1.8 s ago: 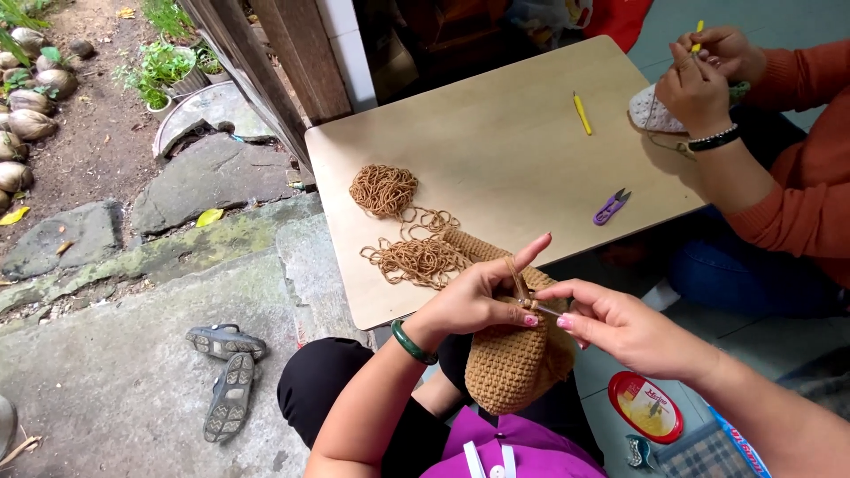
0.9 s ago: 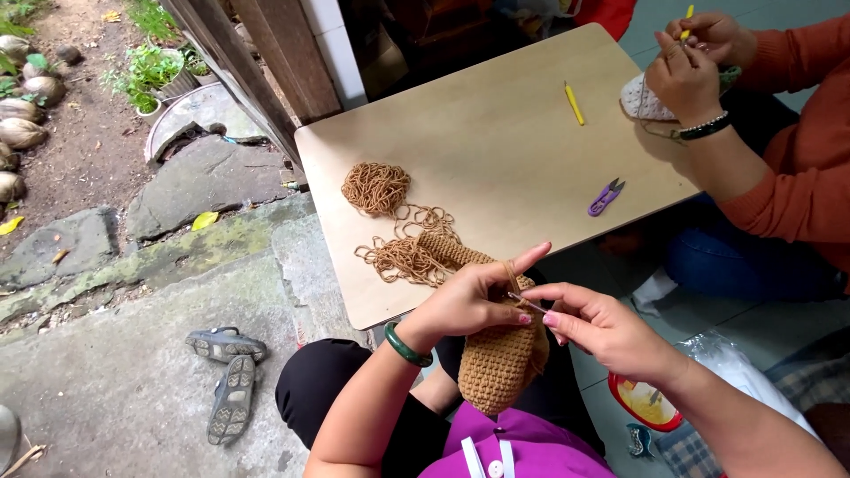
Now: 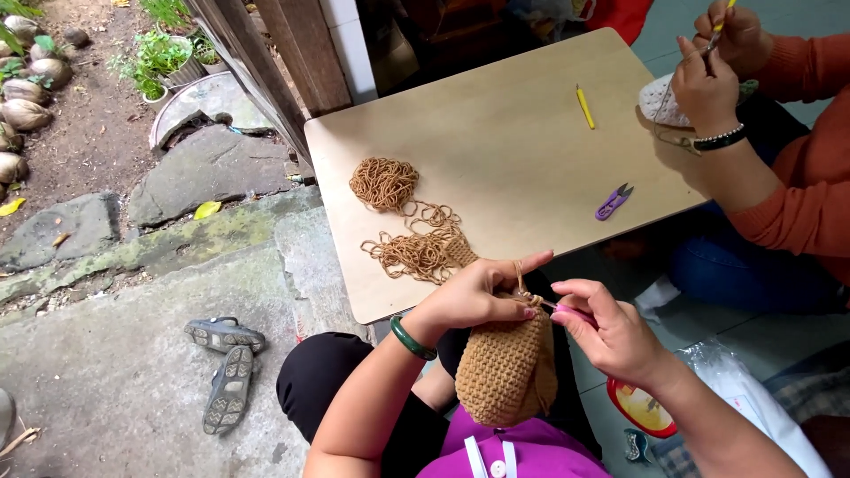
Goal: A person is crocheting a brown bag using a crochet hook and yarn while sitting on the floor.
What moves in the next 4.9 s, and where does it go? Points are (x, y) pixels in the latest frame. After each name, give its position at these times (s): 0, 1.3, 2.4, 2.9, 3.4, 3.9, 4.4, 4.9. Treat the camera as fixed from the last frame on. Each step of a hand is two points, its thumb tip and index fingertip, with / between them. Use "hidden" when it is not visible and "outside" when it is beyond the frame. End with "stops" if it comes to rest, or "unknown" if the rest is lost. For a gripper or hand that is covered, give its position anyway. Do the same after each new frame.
brown crocheted bag: (505, 361) (503, 368) (520, 314) (471, 269) (483, 278) (472, 279) (478, 279) (480, 284)
pink-handled crochet hook: (563, 311) (567, 313) (547, 254) (514, 243) (508, 244) (488, 240) (497, 239) (506, 244)
left hand: (529, 313)/(548, 260) (527, 326)/(550, 296) (522, 270)/(539, 238) (496, 259)/(512, 206) (477, 254)/(500, 213) (471, 242)/(484, 210) (475, 243)/(492, 229) (473, 250)/(486, 248)
right hand: (563, 318)/(556, 287) (583, 317)/(559, 305) (556, 255)/(534, 239) (525, 251)/(513, 237) (518, 252)/(506, 236) (500, 245)/(488, 230) (507, 248)/(492, 235) (531, 250)/(510, 242)

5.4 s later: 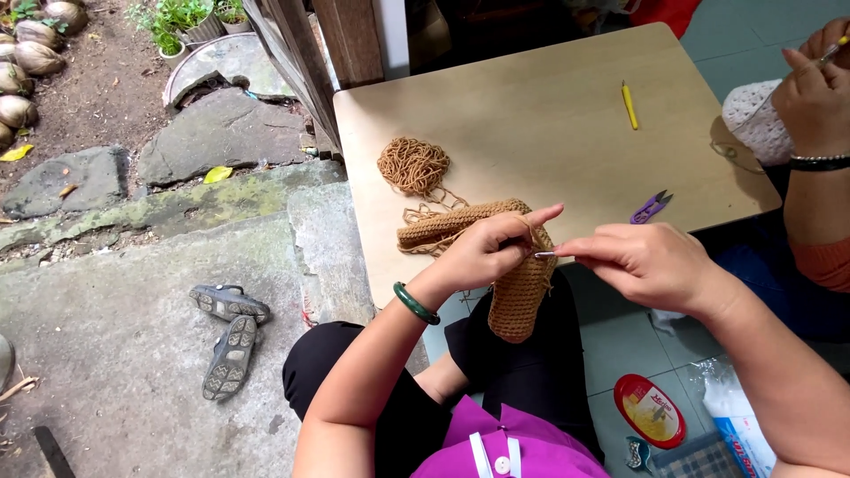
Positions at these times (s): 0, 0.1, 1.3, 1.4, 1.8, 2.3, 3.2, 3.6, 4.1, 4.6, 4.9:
brown crocheted bag: (521, 285) (521, 287) (528, 273) (527, 274) (530, 277) (521, 284) (522, 340) (566, 355) (534, 362) (513, 360) (511, 359)
pink-handled crochet hook: (550, 254) (552, 255) (541, 232) (539, 236) (547, 247) (545, 250) (578, 290) (601, 297) (602, 320) (596, 319) (604, 332)
left hand: (518, 251)/(514, 255) (517, 252)/(522, 258) (525, 233)/(535, 197) (522, 233)/(533, 211) (526, 241)/(527, 184) (521, 252)/(545, 224) (544, 289)/(559, 291) (574, 309)/(611, 274) (561, 313)/(599, 267) (540, 307)/(566, 322) (547, 314)/(558, 327)
right hand: (592, 260)/(557, 250) (601, 267)/(561, 251) (549, 246)/(543, 240) (546, 248)/(543, 239) (547, 253)/(543, 240) (582, 270)/(549, 247) (591, 299)/(558, 272) (611, 322)/(602, 287) (610, 333)/(604, 314) (631, 331)/(608, 318) (628, 341)/(607, 332)

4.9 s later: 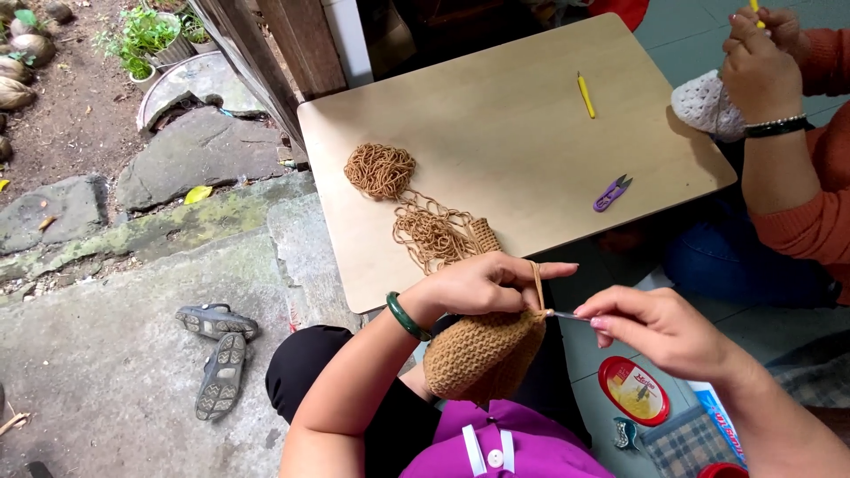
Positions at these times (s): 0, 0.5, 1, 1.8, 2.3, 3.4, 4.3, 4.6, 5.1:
brown crocheted bag: (483, 351) (490, 336) (468, 242) (463, 245) (450, 241) (459, 261) (478, 250) (483, 250) (487, 248)
pink-handled crochet hook: (574, 316) (551, 289) (511, 210) (483, 208) (487, 210) (485, 225) (483, 213) (495, 221) (492, 222)
left hand: (516, 303)/(526, 315) (507, 266)/(550, 221) (473, 208)/(503, 164) (452, 224)/(454, 184) (453, 200)/(458, 168) (464, 228)/(488, 175) (470, 216)/(462, 158) (477, 219)/(471, 156) (478, 226)/(475, 173)
right hand: (597, 323)/(576, 316) (563, 292)/(537, 271) (522, 216)/(504, 198) (491, 211)/(473, 191) (498, 214)/(479, 194) (526, 243)/(490, 222) (489, 225)/(483, 215) (500, 224)/(493, 214) (493, 234)/(487, 222)

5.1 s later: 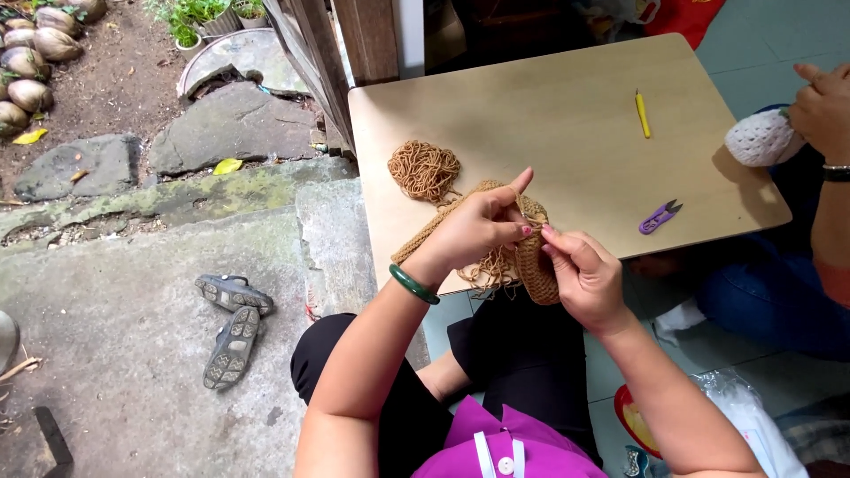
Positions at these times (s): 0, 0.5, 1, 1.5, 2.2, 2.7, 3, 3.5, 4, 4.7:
brown crocheted bag: (533, 258) (523, 262) (524, 266) (532, 277) (519, 285) (511, 281) (521, 278) (515, 289) (498, 307) (527, 320)
pink-handled crochet hook: (545, 232) (574, 249) (568, 243) (560, 239) (548, 215) (569, 231) (569, 231) (567, 234) (571, 268) (574, 263)
left hand: (528, 234)/(529, 180) (519, 237)/(540, 185) (527, 237)/(551, 226) (522, 237)/(564, 191) (538, 228)/(546, 208) (551, 234)/(550, 169) (549, 219)/(553, 175) (538, 228)/(556, 227) (533, 258)/(539, 267) (538, 270)/(582, 266)
right hand: (544, 245)/(540, 231) (575, 251)/(546, 231) (583, 253)/(555, 233) (568, 243)/(542, 219) (553, 237)/(541, 212) (576, 238)/(572, 219) (578, 240)/(572, 212) (590, 244)/(573, 232) (613, 276)/(580, 265) (591, 266)/(604, 266)

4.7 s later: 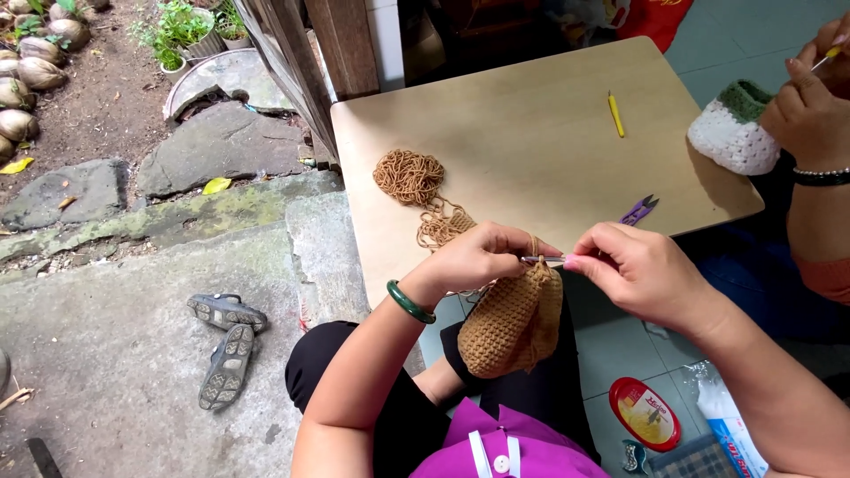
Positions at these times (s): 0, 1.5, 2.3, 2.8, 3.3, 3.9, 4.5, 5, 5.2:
brown crocheted bag: (510, 319) (535, 279) (532, 259) (540, 265) (529, 256) (531, 271) (527, 278) (540, 282) (545, 281)
pink-handled crochet hook: (552, 260) (552, 236) (546, 212) (548, 217) (538, 207) (541, 219) (536, 236) (568, 246) (567, 249)
left hand: (518, 269)/(560, 262) (541, 259)/(548, 188) (484, 246)/(480, 231) (524, 231)/(537, 181) (487, 216)/(504, 212) (537, 249)/(540, 205) (531, 250)/(545, 219) (538, 259)/(545, 228) (539, 257)/(540, 225)
right hand: (569, 262)/(582, 261) (560, 242)/(543, 221) (557, 220)/(544, 206) (558, 226)/(546, 212) (548, 216)/(538, 201) (552, 229)/(537, 209) (589, 247)/(545, 233) (593, 259)/(550, 243) (583, 257)/(549, 241)

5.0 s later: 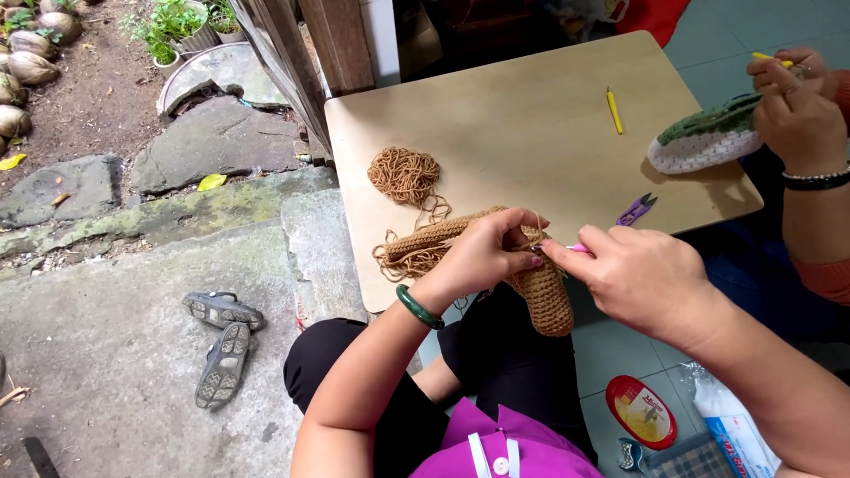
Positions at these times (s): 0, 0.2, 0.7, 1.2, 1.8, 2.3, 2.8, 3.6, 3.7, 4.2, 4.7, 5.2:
brown crocheted bag: (539, 284) (544, 283) (537, 268) (529, 262) (516, 263) (521, 269) (524, 270) (527, 279) (525, 283) (525, 287) (527, 292) (515, 288)
pink-handled crochet hook: (568, 247) (567, 251) (560, 249) (535, 235) (534, 243) (542, 239) (536, 242) (568, 258) (570, 259) (566, 246) (557, 234) (552, 225)
left hand: (538, 260)/(546, 229) (539, 258)/(541, 225) (533, 241)/(539, 205) (519, 225)/(529, 200) (515, 225)/(508, 187) (519, 232)/(513, 186) (519, 238)/(520, 188) (517, 244)/(530, 195) (518, 248)/(536, 203) (517, 248)/(543, 214) (547, 245)/(558, 186) (543, 223)/(532, 160)
right hand: (594, 260)/(551, 244) (584, 259)/(549, 242) (567, 260)/(543, 244) (550, 257)/(529, 238) (537, 245)/(530, 223) (533, 247)/(539, 231) (539, 251)/(533, 224) (573, 269)/(538, 239) (577, 268)/(538, 241) (580, 257)/(540, 236) (565, 246)/(546, 212) (560, 246)/(556, 202)

